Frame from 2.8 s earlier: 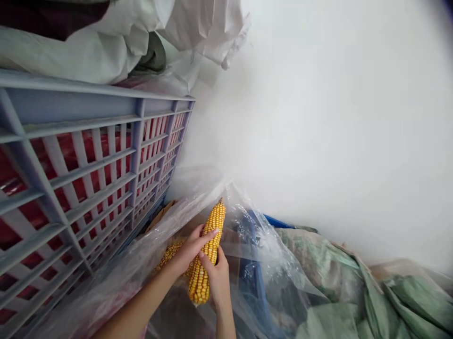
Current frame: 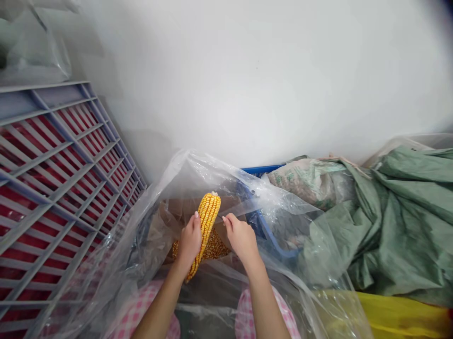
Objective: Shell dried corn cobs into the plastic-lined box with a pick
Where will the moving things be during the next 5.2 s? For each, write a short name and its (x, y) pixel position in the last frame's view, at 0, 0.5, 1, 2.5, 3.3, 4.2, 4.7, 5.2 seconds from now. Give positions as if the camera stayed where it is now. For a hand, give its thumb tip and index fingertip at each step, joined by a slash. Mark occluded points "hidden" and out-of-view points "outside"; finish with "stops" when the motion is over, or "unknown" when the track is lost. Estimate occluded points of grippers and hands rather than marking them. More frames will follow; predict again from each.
dried yellow corn cob: (202, 234) (199, 246) hidden (202, 249) (188, 244) (205, 213) (226, 246) (223, 228)
green-handled metal pick: (223, 222) (221, 223) (231, 225) (228, 219) (241, 219) (244, 220) hidden hidden
right hand: (225, 218)/(224, 225) (225, 223)/(227, 228) (227, 221)/(224, 224) (228, 213)/(227, 228) (241, 209)/(238, 220) (244, 210)/(241, 219) unknown

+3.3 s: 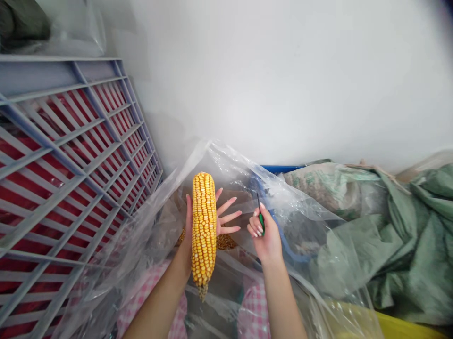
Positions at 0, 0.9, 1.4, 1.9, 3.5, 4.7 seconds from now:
dried yellow corn cob: (204, 232) (222, 204) (242, 240) (240, 222) hidden (216, 251)
green-handled metal pick: (260, 216) (263, 217) hidden hidden (257, 235) (264, 228)
left hand: (190, 195)/(221, 189) (230, 213)/(216, 193) (241, 239)/(251, 232) (241, 237)/(235, 207) unknown

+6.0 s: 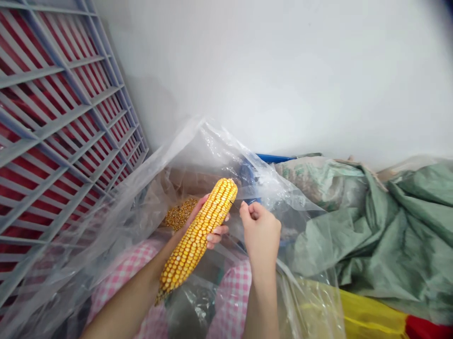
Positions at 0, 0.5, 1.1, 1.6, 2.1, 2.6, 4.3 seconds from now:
dried yellow corn cob: (198, 237) (204, 232) (204, 221) (202, 227) (205, 234) (203, 222) (204, 228)
green-handled metal pick: (244, 208) (241, 204) (222, 209) (225, 211) (226, 205) (230, 206) (235, 205)
left hand: (210, 196)/(227, 218) (203, 194)/(225, 211) (195, 188)/(216, 194) (199, 189)/(221, 206) (205, 194)/(224, 217) (202, 190)/(219, 205) (207, 194)/(220, 214)
right hand: (243, 204)/(248, 224) (240, 202)/(240, 221) (221, 202)/(220, 217) (223, 202)/(222, 218) (223, 200)/(225, 218) (230, 201)/(229, 215) (233, 202)/(237, 218)

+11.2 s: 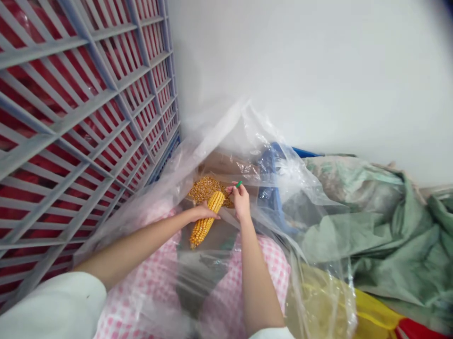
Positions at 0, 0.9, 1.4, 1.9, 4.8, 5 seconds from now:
dried yellow corn cob: hidden (210, 220) (210, 221) (212, 221) (211, 198) (213, 201)
green-handled metal pick: (238, 186) (231, 194) (227, 198) (234, 201) (247, 174) (229, 170)
right hand: (234, 187)/(233, 187) (244, 171)/(237, 185) (236, 187)/(231, 199) (248, 192)/(242, 201) (260, 162)/(256, 174) (235, 156)/(236, 171)

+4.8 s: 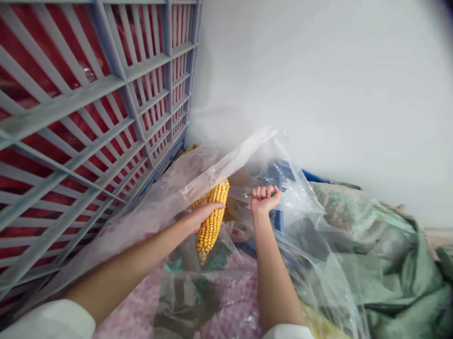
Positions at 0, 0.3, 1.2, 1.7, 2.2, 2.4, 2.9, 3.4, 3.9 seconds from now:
green-handled metal pick: (258, 195) (240, 190) (238, 198) (244, 199) (250, 199) (252, 199) (246, 196) (240, 195) (238, 191)
left hand: (225, 206)/(222, 205) (229, 212)/(225, 207) (222, 217)/(219, 201) (220, 223)/(214, 212) (217, 211)/(216, 199) (224, 215)/(219, 195) (226, 215)/(221, 195) (224, 220)/(223, 203) (225, 214)/(223, 197)
right hand: (274, 185)/(267, 197) (251, 175)/(248, 192) (247, 187)/(245, 201) (216, 212)/(221, 225) (211, 213)/(217, 223) (266, 191)/(260, 206) (257, 183)/(254, 200) (244, 183)/(245, 199) (244, 179)/(239, 192)

